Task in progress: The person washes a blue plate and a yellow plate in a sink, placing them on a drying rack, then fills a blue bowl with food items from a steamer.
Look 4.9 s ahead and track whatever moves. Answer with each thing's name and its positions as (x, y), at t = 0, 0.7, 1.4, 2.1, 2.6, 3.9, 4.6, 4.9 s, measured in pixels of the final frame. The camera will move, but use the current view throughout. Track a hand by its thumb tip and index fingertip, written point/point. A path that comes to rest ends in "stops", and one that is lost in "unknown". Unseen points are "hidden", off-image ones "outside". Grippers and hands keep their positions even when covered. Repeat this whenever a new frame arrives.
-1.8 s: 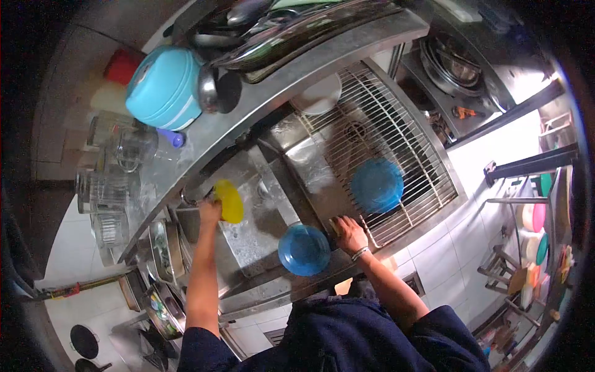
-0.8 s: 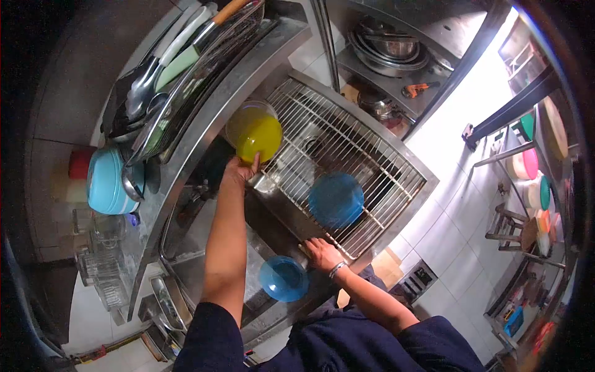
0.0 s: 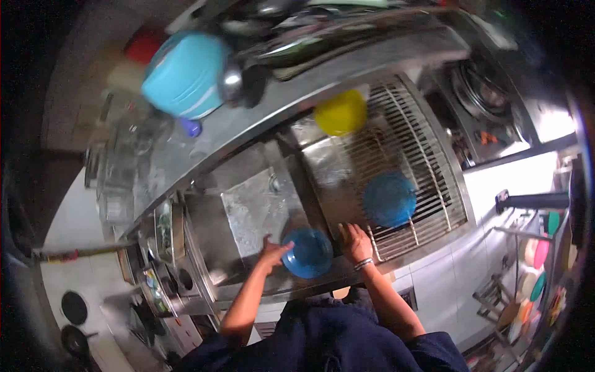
translucent blue plastic plate: (307, 252) (232, 204) (227, 210) (248, 180) (227, 191) (222, 200) (222, 241) (219, 239)
left hand: (293, 238)/(275, 230) (222, 208)/(221, 188) (214, 215)/(212, 195) (228, 171)/(237, 170) (212, 187)/(218, 182) (228, 210)/(237, 204) (218, 250)/(219, 246) (208, 249)/(216, 239)
right hand: (345, 237)/(346, 222) (228, 189)/(225, 171) (234, 197)/(240, 187) (236, 193)/(235, 177) (229, 206)/(229, 193) (250, 212)/(256, 205) (150, 212)/(153, 216) (220, 188)/(221, 183)

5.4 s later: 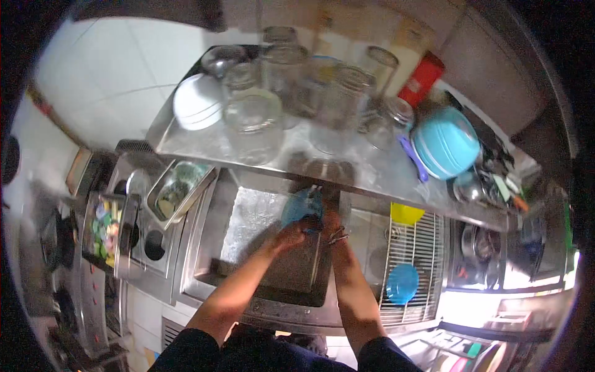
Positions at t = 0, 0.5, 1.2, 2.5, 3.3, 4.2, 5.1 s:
translucent blue plastic plate: (303, 210) (306, 218) (288, 226) (409, 218) (409, 213) stops
left hand: (307, 224)/(317, 218) (307, 201)/(298, 194) (278, 231)/(273, 222) (297, 219)/(280, 211) (268, 359)/(255, 355) outside outside/(278, 369)
right hand: (324, 196)/(319, 191) (325, 214)/(323, 212) (295, 179)/(292, 180) (416, 213)/(414, 210) (309, 201)/(305, 199) (361, 174)/(364, 169) (441, 259)/(456, 245)

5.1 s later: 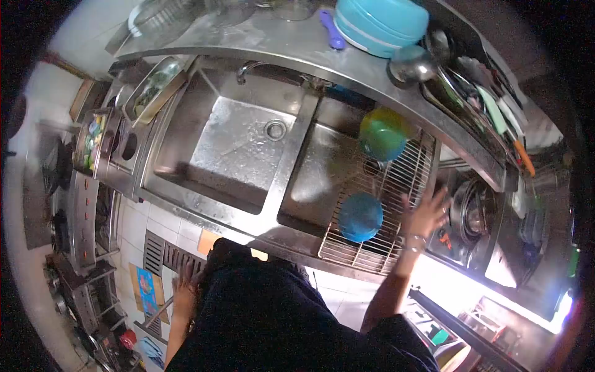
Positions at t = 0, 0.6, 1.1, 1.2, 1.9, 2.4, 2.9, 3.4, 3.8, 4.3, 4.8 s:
translucent blue plastic plate: (360, 217) (348, 226) (278, 227) (260, 233) (132, 202) (164, 201) (181, 216) (163, 235) (108, 274) (106, 340) (89, 316)
light blue cloth: (152, 349) (152, 349) (152, 349) (152, 349) (152, 349) (152, 349) (152, 349) (152, 349) (148, 343) (102, 313) (104, 313)
left hand: (201, 286)/(199, 273) (352, 212)/(344, 209) (250, 227)/(249, 205) (194, 247)/(193, 224) (172, 324)/(181, 322) (218, 324)/(225, 329) (191, 318)/(198, 322) (149, 326)/(149, 327) (148, 347)/(148, 348) (119, 331)/(116, 316) (120, 342)/(114, 323)
right hand: (405, 193)/(427, 183) (355, 218)/(365, 212) (311, 221)/(309, 211) (278, 222)/(275, 214) (133, 202)/(134, 190) (156, 191)/(165, 184) (167, 195)/(179, 189) (145, 227)/(157, 218) (100, 273)/(107, 259) (95, 335)/(96, 328) (75, 305)/(77, 309)

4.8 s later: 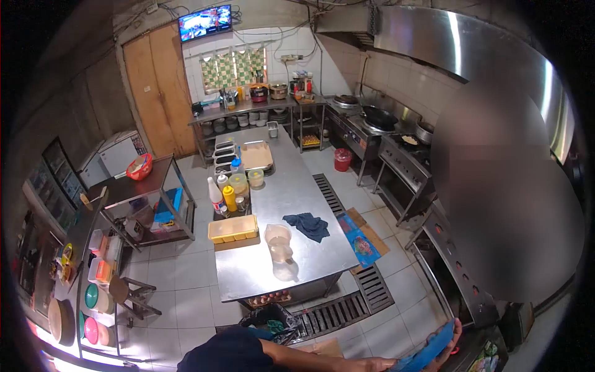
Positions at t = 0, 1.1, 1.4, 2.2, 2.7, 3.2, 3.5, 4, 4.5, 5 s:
translucent blue plastic plate: (428, 351) (439, 345) (414, 325) (424, 352) (465, 316) (476, 297) (483, 285) (490, 295) (500, 293) (490, 267)
light blue cloth: (405, 364) (383, 356) (390, 315) (326, 240) stops
yellow cakes in clear plastic wrap: (494, 364) (494, 364) (494, 364) (494, 364) (494, 364) (495, 360) (491, 362) (500, 356) (500, 289) (490, 267)
left hand: outside/(388, 366) (398, 344)/(411, 342) (395, 323)/(406, 323) (335, 256)/(340, 243) (455, 311)/(449, 316) (478, 295)/(472, 297) (483, 283)/(478, 285) (491, 290)/(486, 291) (498, 279)/(495, 288) (487, 261)/(483, 263)
right hand: (453, 338)/(449, 319) (450, 351)/(476, 330) (399, 347)/(416, 334) (424, 368)/(423, 366) (470, 336)/(476, 328) (494, 362)/(504, 359) (491, 362)/(498, 360) (501, 354)/(506, 354) (506, 292)/(510, 278) (506, 271)/(507, 264)

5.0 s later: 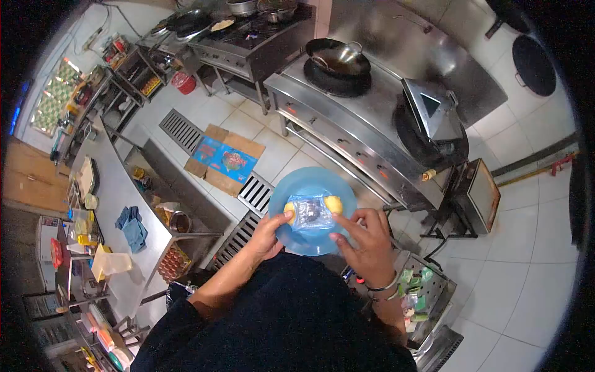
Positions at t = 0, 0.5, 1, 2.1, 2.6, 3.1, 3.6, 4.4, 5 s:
translucent blue plastic plate: (312, 210) (300, 213) (300, 225) (292, 216) (316, 226) (311, 228) (310, 228) (307, 230) (309, 232)
yellow cakes in clear plastic wrap: (312, 210) (299, 213) (298, 225) (291, 215) (314, 224) (310, 226) (310, 225) (305, 227) (307, 229)
left hand: (289, 211)/(297, 202) (277, 214)/(284, 201) (275, 221)/(284, 211) (278, 210)/(284, 209) (301, 213)/(308, 213) (296, 218)/(300, 215) (293, 214)/(300, 211) (289, 216)/(295, 214) (292, 219)/(298, 215)
right hand: (338, 236)/(343, 215) (328, 225)/(326, 197) (330, 237)/(323, 191) (371, 316)/(371, 317) (386, 326)/(391, 320) (386, 320)/(393, 316) (395, 320)/(398, 317) (405, 332)/(407, 334) (397, 331)/(407, 330)

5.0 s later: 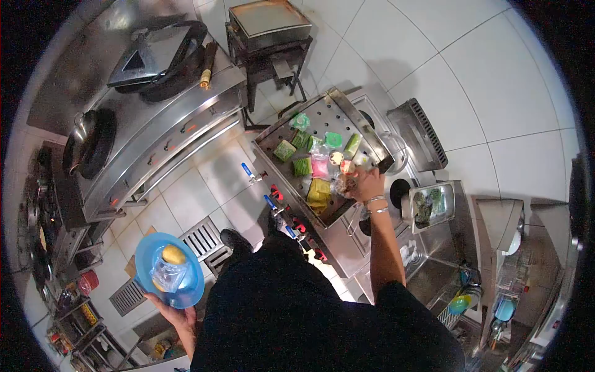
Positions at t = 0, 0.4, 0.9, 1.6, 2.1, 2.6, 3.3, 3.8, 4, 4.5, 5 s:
pink-topped white cupcake: (347, 166) (347, 166) (346, 166) (369, 159) (350, 169) stops
bright green square cake: (333, 140) (333, 140) (333, 140) (333, 140) (333, 140) (333, 140) (333, 140) (332, 137) (333, 137) (335, 127) (336, 132)
right hand: (349, 185)/(354, 171) (347, 179)/(355, 170) (343, 164)/(352, 164) (367, 161)/(364, 148) (346, 179)/(354, 169) (368, 163)/(372, 162) (343, 145)/(340, 129) (337, 148)/(334, 129) (335, 146)/(334, 127) (335, 136)/(335, 119) (338, 140)/(336, 122)

